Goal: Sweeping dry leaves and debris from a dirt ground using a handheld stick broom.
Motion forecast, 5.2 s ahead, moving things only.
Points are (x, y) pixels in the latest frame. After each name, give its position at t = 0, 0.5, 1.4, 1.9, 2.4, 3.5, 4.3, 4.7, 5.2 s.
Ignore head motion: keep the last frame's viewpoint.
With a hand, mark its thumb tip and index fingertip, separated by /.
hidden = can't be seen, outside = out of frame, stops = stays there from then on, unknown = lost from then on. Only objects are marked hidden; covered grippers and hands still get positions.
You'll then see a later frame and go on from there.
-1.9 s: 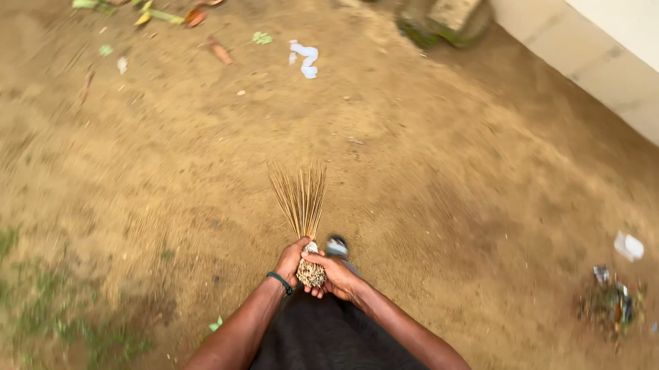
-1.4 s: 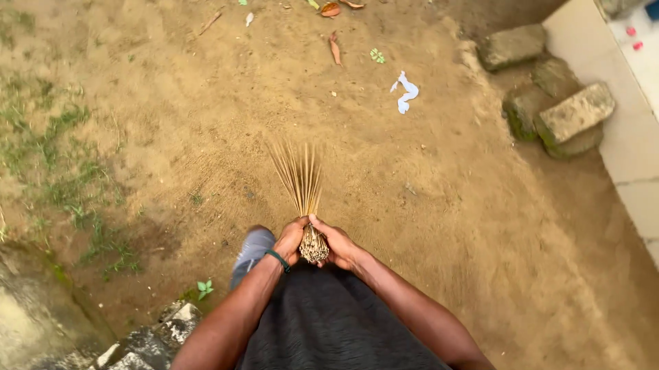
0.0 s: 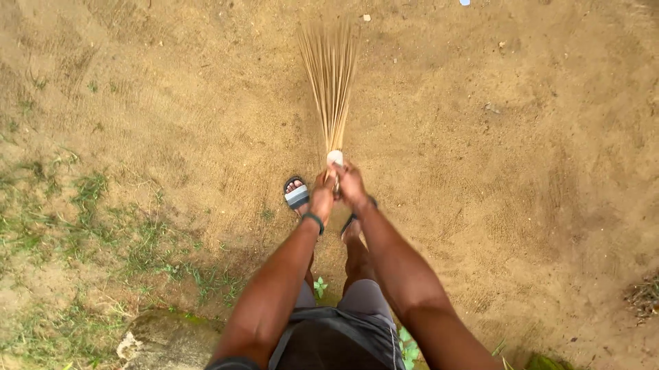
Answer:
stick broom with white binding: (333, 118) (308, 167) (360, 151) (394, 217) (416, 146) (486, 192) (556, 124) (651, 144) (653, 188)
left hand: (332, 175)/(332, 169) (308, 187)/(318, 188) (353, 180)/(355, 180) (367, 239)/(370, 245) (405, 210)/(404, 204) (442, 213)/(443, 221) (522, 159)/(519, 164) (609, 187)/(602, 180) (606, 217)/(594, 218)
right hand: (332, 163)/(329, 165) (305, 180)/(305, 187) (354, 177)/(352, 180) (374, 229)/(368, 237) (412, 201)/(411, 201) (469, 212)/(463, 216) (548, 181)/(534, 173) (601, 201)/(586, 193) (611, 251)/(590, 240)

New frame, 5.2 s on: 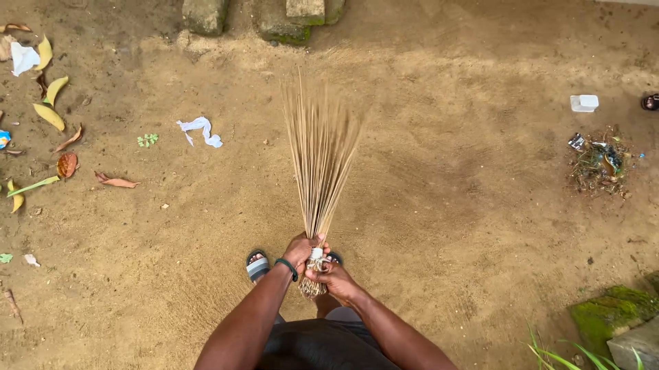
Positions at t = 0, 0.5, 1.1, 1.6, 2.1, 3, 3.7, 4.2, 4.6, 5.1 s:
stick broom with white binding: (319, 197) (319, 224) (334, 237) (255, 230) (277, 205) (247, 190) (265, 172) (291, 145) (288, 120) (257, 104)
left hand: (322, 234)/(325, 238) (326, 248)/(336, 256) (321, 257)/(325, 259) (290, 260)/(294, 263) (282, 243)/(289, 249) (267, 239)/(270, 239) (293, 192)/(280, 195) (295, 165)/(287, 172) (285, 141)/(274, 147) (268, 132)/(266, 131)
right hand: (309, 272)/(306, 269) (321, 277)/(320, 270) (323, 257)/(322, 263) (291, 262)/(289, 243) (290, 243)/(292, 231) (273, 229)/(277, 216) (297, 201)/(295, 190) (304, 178)/(305, 174) (312, 154)/(316, 143) (281, 129)/(279, 119)

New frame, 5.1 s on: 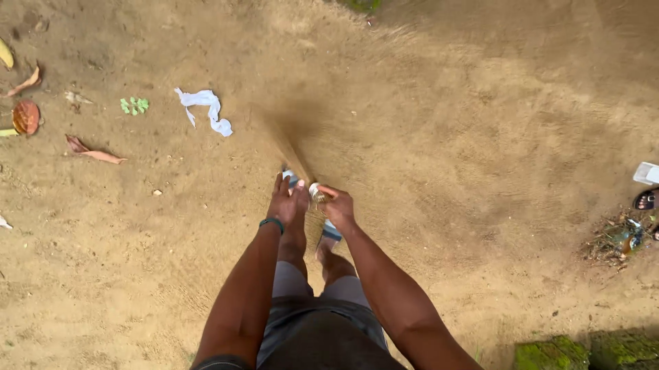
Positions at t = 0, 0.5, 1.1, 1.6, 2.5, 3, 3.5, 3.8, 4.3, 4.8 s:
stick broom with white binding: (295, 159) (373, 125) (321, 121) (349, 56) (318, 23) (317, 1) outside outside outside outside
left hand: (301, 189)/(296, 180) (297, 170)/(292, 160) (311, 147)/(306, 141) (317, 125)/(315, 122) (326, 97)/(321, 94) (308, 72)/(306, 68) (274, 31)/(271, 39) (273, 37)/(270, 44) (277, 40)/(278, 38) (282, 25)/(284, 26)
right hand: (319, 208)/(319, 188) (357, 184)/(374, 167) (352, 173)/(355, 162) (356, 109)/(356, 101) (373, 73)/(364, 44) (352, 64)/(347, 33) (347, 4)/outside outside outside outside

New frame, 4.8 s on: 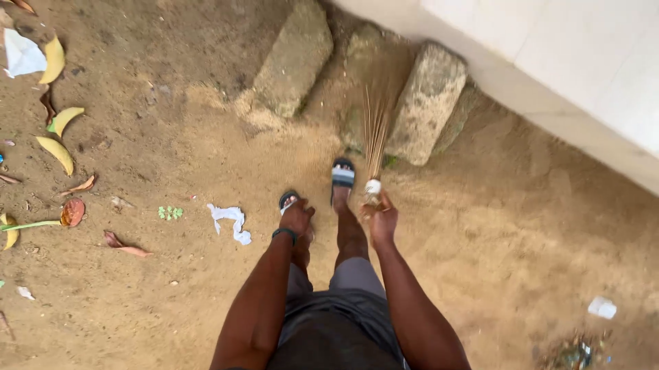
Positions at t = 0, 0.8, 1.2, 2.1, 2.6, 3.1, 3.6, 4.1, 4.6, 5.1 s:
stick broom with white binding: (375, 144) (361, 57) (378, 68) (308, 179) (274, 191) (175, 277) (225, 342) (296, 363) outside outside
left hand: (310, 212)/(311, 207) (334, 178)/(328, 174) (337, 167)/(331, 162) (306, 218)/(298, 214) (257, 269)/(260, 261) (236, 274)/(240, 265) (242, 324)/(253, 309) (312, 334)/(314, 319) outside outside
right hand: (367, 202)/(378, 183) (383, 99)/(385, 90) (409, 127)/(408, 103) (324, 214)/(321, 197) (292, 209)/(291, 204) (217, 274)/(222, 273) (256, 345)/(269, 345) (357, 363)/(364, 359) outside outside

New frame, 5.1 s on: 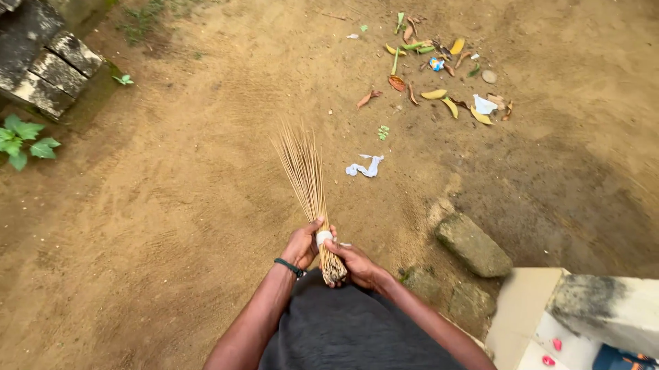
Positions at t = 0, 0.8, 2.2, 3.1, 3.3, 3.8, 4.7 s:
stick broom with white binding: (314, 208) (315, 195) (345, 196) (380, 160) (377, 145) (348, 152) (335, 132)
left hand: (320, 218)/(330, 224) (325, 217)/(327, 222) (339, 214)/(335, 216) (339, 201)/(332, 201) (341, 196)/(334, 196) (326, 207)/(320, 209) (270, 176)/(272, 174)
right hand: (330, 240)/(322, 256) (315, 247)/(320, 263) (362, 205)/(359, 211) (375, 177)/(372, 180) (369, 169)/(364, 173) (351, 166)/(347, 168) (314, 156)/(319, 153)

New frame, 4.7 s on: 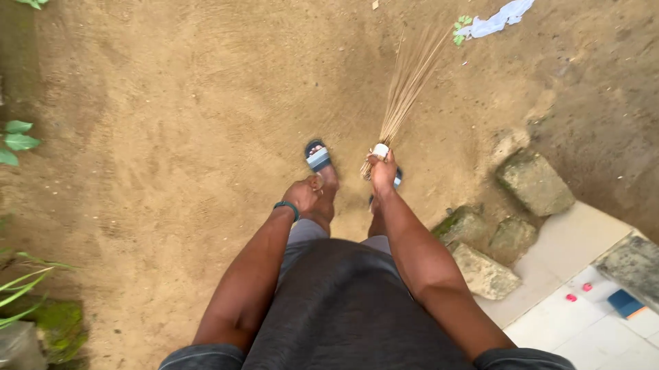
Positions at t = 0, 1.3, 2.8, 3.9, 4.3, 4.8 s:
stick broom with white binding: (399, 108) (334, 86) outside outside outside (368, 46)
left hand: (317, 192)/(318, 183) (299, 132)/(297, 111) outside/(273, 4) outside (301, 2)/outside (270, 100)/(289, 86)
right hand: (370, 154)/(375, 144) (347, 98)/(342, 101) outside outside outside/(235, 17) (198, 92)/(216, 98)

